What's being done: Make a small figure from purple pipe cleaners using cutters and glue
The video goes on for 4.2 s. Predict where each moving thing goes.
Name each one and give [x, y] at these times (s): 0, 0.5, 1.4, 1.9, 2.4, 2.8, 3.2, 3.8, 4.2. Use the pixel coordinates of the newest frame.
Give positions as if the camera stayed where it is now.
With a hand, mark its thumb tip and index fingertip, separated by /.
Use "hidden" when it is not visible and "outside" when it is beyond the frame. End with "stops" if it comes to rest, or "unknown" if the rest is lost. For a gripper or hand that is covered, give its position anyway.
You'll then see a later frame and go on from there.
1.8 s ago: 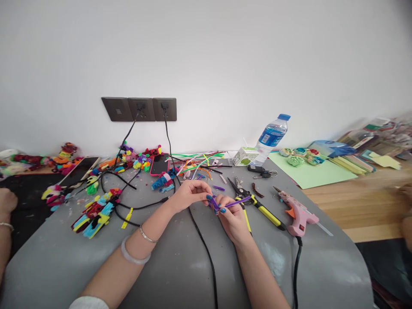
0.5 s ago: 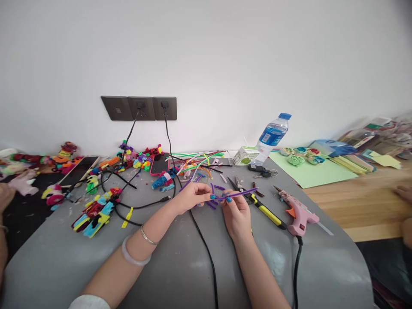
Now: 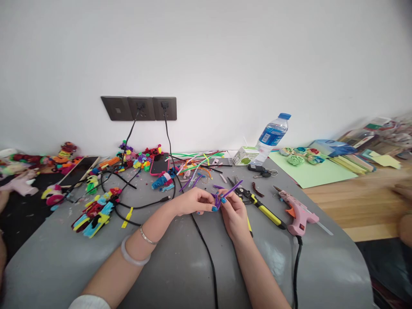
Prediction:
long purple pipe cleaner: [228, 193] [228, 194] [232, 195] [231, 196] [232, 197] [232, 194] [232, 194] [226, 184] [223, 184]
pink hot glue gun: [298, 212] [298, 212] [298, 212] [298, 212] [298, 212] [298, 212] [298, 212] [297, 209] [315, 214]
left hand: [221, 211]/[212, 211] [217, 209]/[211, 211] [214, 195]/[216, 197] [211, 193]/[214, 194] [215, 195]/[215, 194] [217, 203]/[214, 202] [217, 201]/[214, 201] [211, 192]/[209, 192] [211, 191]/[209, 191]
right hand: [222, 197]/[220, 196] [223, 199]/[221, 196] [223, 195]/[226, 190] [221, 194]/[220, 194] [223, 194]/[223, 195] [223, 195]/[223, 195] [223, 194]/[222, 193] [297, 220]/[293, 220] [306, 223]/[308, 222]

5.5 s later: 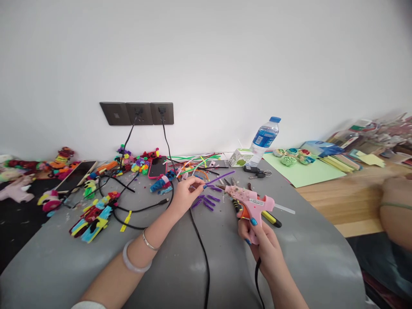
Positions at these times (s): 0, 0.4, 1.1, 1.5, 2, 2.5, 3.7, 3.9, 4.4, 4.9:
long purple pipe cleaner: [219, 178] [221, 178] [221, 179] [222, 179] [220, 179] [217, 176] [220, 192] [216, 192] [215, 194] [214, 195]
pink hot glue gun: [251, 202] [248, 201] [247, 201] [247, 201] [253, 201] [299, 210] [293, 210] stops
left hand: [204, 186]/[205, 186] [204, 187]/[206, 187] [203, 186]/[206, 187] [203, 186]/[206, 187] [202, 185]/[205, 186] [202, 184]/[203, 184] [208, 192]/[209, 193] [209, 192]/[209, 193] [207, 194]/[212, 193] [207, 191]/[209, 192]
right hand: [252, 216]/[238, 218] [248, 216]/[236, 219] [245, 216]/[236, 222] [245, 217]/[237, 222] [250, 216]/[243, 223] [294, 208]/[287, 210] [233, 198]/[228, 192] [230, 195]/[224, 195] [228, 197]/[224, 198] [226, 199]/[224, 201]

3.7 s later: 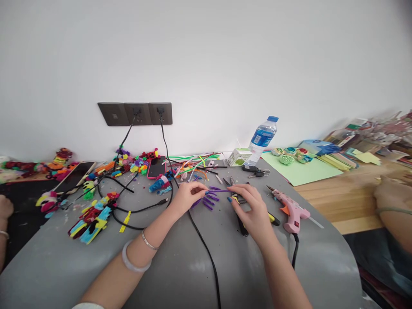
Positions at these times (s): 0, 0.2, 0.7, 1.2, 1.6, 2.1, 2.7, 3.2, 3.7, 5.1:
right hand: [232, 197]/[227, 191] [229, 194]/[223, 195] [227, 196]/[224, 197] [225, 198]/[223, 200] [225, 199]/[223, 202] [224, 200]/[222, 203] [223, 201]/[222, 204] [223, 200]/[222, 203] [222, 201]/[221, 203] [224, 200]/[220, 200]

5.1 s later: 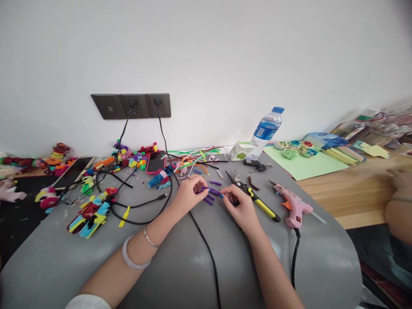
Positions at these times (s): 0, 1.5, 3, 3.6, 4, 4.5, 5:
long purple pipe cleaner: [214, 191] [215, 175] [219, 175] [224, 179] [225, 179] [228, 178] [229, 179]
yellow and black cutters: [241, 188] [239, 192] [234, 199] [233, 200] [234, 199] [236, 197] [237, 199]
left hand: [206, 190]/[205, 190] [201, 181]/[199, 182] [205, 179]/[200, 180] [208, 182]/[203, 183] [208, 183]/[203, 183] [206, 183]/[206, 180] [207, 186]/[208, 186]
right hand: [224, 195]/[220, 195] [240, 204]/[247, 189] [235, 208]/[233, 191] [234, 208]/[230, 190] [235, 206]/[231, 191] [236, 206]/[233, 191] [238, 208]/[233, 194]

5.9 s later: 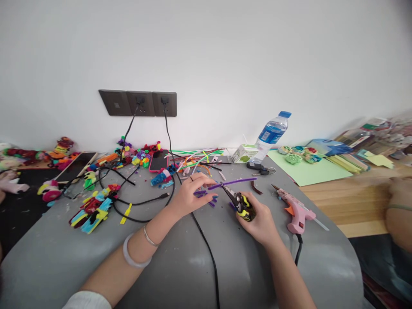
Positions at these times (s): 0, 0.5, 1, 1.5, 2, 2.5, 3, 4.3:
left hand: [217, 195]/[216, 185] [215, 195]/[217, 189] [213, 194]/[217, 189] [212, 194]/[216, 191] [214, 194]/[215, 190] [212, 194]/[215, 191] [192, 176]/[200, 187] [194, 181]/[196, 181]

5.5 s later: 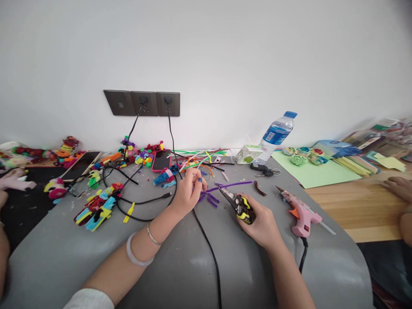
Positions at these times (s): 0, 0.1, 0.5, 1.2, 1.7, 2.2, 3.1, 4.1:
left hand: [201, 179]/[200, 180] [201, 179]/[200, 180] [201, 179]/[200, 181] [202, 181]/[198, 185] [201, 180]/[200, 185] [203, 181]/[203, 184] [203, 183]/[204, 185] [202, 192]/[204, 191]

